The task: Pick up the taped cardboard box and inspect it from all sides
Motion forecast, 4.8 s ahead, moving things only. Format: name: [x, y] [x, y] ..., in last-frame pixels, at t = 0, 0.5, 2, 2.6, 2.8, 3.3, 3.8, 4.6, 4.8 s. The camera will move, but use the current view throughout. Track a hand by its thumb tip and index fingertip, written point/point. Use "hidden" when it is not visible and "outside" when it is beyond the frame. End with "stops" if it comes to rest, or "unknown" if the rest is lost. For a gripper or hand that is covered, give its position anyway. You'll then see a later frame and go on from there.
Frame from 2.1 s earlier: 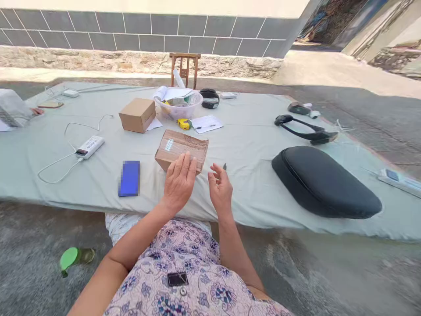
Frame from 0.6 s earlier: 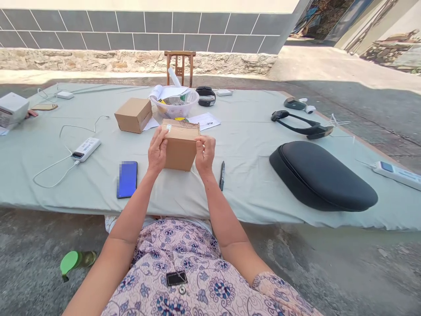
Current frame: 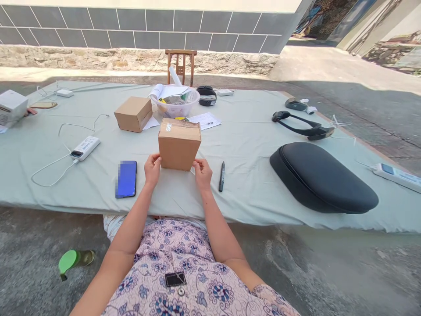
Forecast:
taped brown cardboard box: [179, 144] [182, 144] [187, 155] [188, 156] [188, 155] [184, 154] [183, 156] [180, 149] [190, 151]
left hand: [159, 158]/[161, 155] [161, 166]/[163, 164] [182, 161]/[170, 161] [167, 162]/[169, 159] [167, 166]/[166, 155] [164, 167]/[159, 158] [156, 164]/[158, 163] [170, 164]/[168, 152] [188, 173]/[187, 160]
right hand: [195, 162]/[192, 161] [191, 170]/[190, 171] [189, 160]/[214, 150] [213, 161]/[215, 154] [205, 165]/[211, 158] [197, 172]/[204, 162] [197, 167]/[201, 163] [213, 166]/[220, 158] [196, 170]/[221, 150]

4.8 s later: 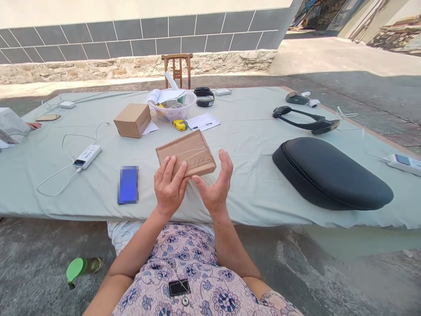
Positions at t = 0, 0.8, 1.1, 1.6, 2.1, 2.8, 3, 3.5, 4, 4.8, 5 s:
taped brown cardboard box: [187, 155] [186, 159] [189, 167] [191, 182] [186, 185] [179, 183] [177, 178] [184, 178] [181, 173] stops
left hand: [187, 177]/[185, 164] [169, 170]/[160, 153] [172, 175]/[161, 155] [165, 170]/[166, 166] [161, 160]/[167, 163] [168, 161]/[166, 159] [176, 167]/[162, 151] [184, 182]/[169, 154] [168, 173]/[161, 149] [158, 161]/[151, 156] [160, 164]/[150, 158]
right hand: [194, 174]/[218, 152] [205, 170]/[209, 157] [210, 163]/[221, 141] [217, 159]/[211, 164] [211, 165]/[206, 169] [187, 164]/[187, 166] [184, 154]/[186, 161] [200, 154]/[200, 162] [212, 155]/[205, 165] [208, 159]/[207, 166] [209, 160]/[207, 168]

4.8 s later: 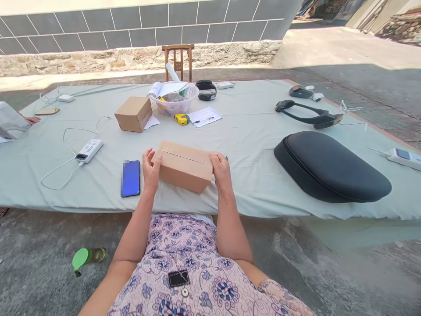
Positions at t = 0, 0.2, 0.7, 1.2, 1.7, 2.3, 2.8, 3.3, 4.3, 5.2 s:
taped brown cardboard box: [184, 166] [184, 167] [183, 163] [186, 157] [183, 155] stops
left hand: [161, 154]/[153, 149] [162, 157]/[152, 152] [168, 157]/[147, 148] [186, 165]/[178, 149] [182, 167]/[178, 151] [177, 165]/[177, 157] [178, 166]/[176, 158] stops
right hand: [210, 152]/[209, 159] [211, 153]/[210, 161] [212, 154]/[211, 163] [206, 158]/[209, 165] [193, 163]/[198, 168] [194, 166]/[195, 169] [190, 167]/[191, 159] [189, 167]/[191, 159] [194, 166]/[191, 158] [182, 162]/[191, 158]

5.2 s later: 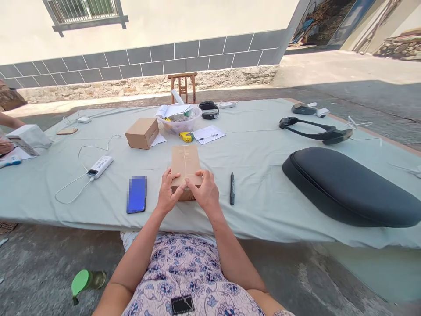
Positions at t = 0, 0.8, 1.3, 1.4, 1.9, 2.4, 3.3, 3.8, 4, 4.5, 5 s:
taped brown cardboard box: [185, 170] [189, 170] [192, 165] [193, 166] [194, 166] [186, 167] [187, 167] [188, 167] [189, 167] [188, 162] [186, 161]
black marker pen: [232, 189] [232, 189] [232, 189] [232, 189] [232, 189] [232, 189] [232, 189] [232, 189] [229, 186] [226, 177] [208, 161]
left hand: [182, 185]/[180, 176] [180, 195]/[176, 180] [178, 175]/[176, 167] [181, 177]/[178, 169] [181, 177]/[179, 171] [182, 180]/[183, 172] [183, 184]/[179, 170] [185, 187]/[182, 174] [187, 187]/[186, 174] [183, 185]/[180, 169] [185, 184]/[165, 167]
right hand: [187, 178]/[196, 174] [207, 177]/[202, 174] [210, 178]/[203, 180] [206, 179]/[204, 183] [207, 175]/[208, 169] [215, 175]/[208, 172] [193, 196]/[188, 194] [218, 184]/[216, 181] [226, 190]/[225, 185] [222, 182]/[222, 179] [195, 171]/[204, 169]

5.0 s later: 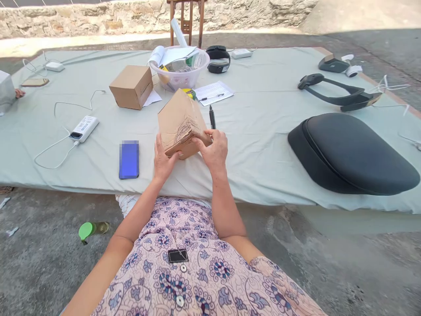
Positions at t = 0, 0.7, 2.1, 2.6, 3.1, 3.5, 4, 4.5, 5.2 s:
taped brown cardboard box: [182, 125] [184, 135] [180, 137] [181, 138] [182, 138] [181, 139] [178, 139] [178, 137] [179, 124]
black marker pen: [213, 122] [206, 128] [203, 129] [203, 133] [224, 120] [223, 133] [199, 170] [225, 168] [223, 143]
left hand: [180, 151]/[158, 132] [176, 145]/[160, 126] [171, 148]/[155, 129] [175, 150]/[159, 131] [178, 151]/[161, 132] [175, 149]/[158, 130] [169, 146]/[152, 128] [168, 143]/[153, 126] [174, 139]/[160, 126]
right hand: [193, 137]/[203, 135] [197, 138]/[206, 151] [204, 135]/[202, 149] [198, 138]/[202, 148] [183, 141]/[207, 128] [203, 139]/[218, 124] [207, 164]/[201, 152] [221, 157]/[214, 151] [212, 146]/[221, 136]

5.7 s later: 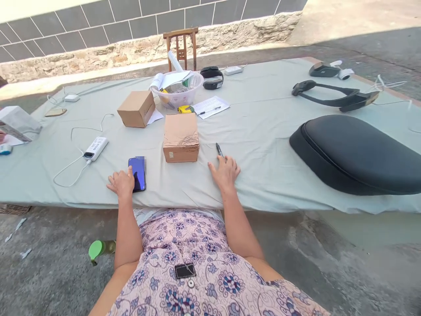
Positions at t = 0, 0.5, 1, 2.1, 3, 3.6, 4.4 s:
smartphone with blue screen: [137, 174] [141, 178] [143, 178] [180, 173] [186, 170] [143, 167] [134, 172]
left hand: [130, 167]/[126, 172] [130, 170]/[132, 171] [134, 170]/[136, 174] [169, 166]/[167, 167] [175, 164]/[172, 166] [132, 164]/[131, 167] [162, 155]/[145, 140]
right hand: [211, 164]/[217, 157] [213, 162]/[217, 157] [214, 160]/[218, 156] [200, 194]/[189, 178] [192, 192]/[190, 193] [193, 191]/[186, 184] [196, 178]/[192, 172]

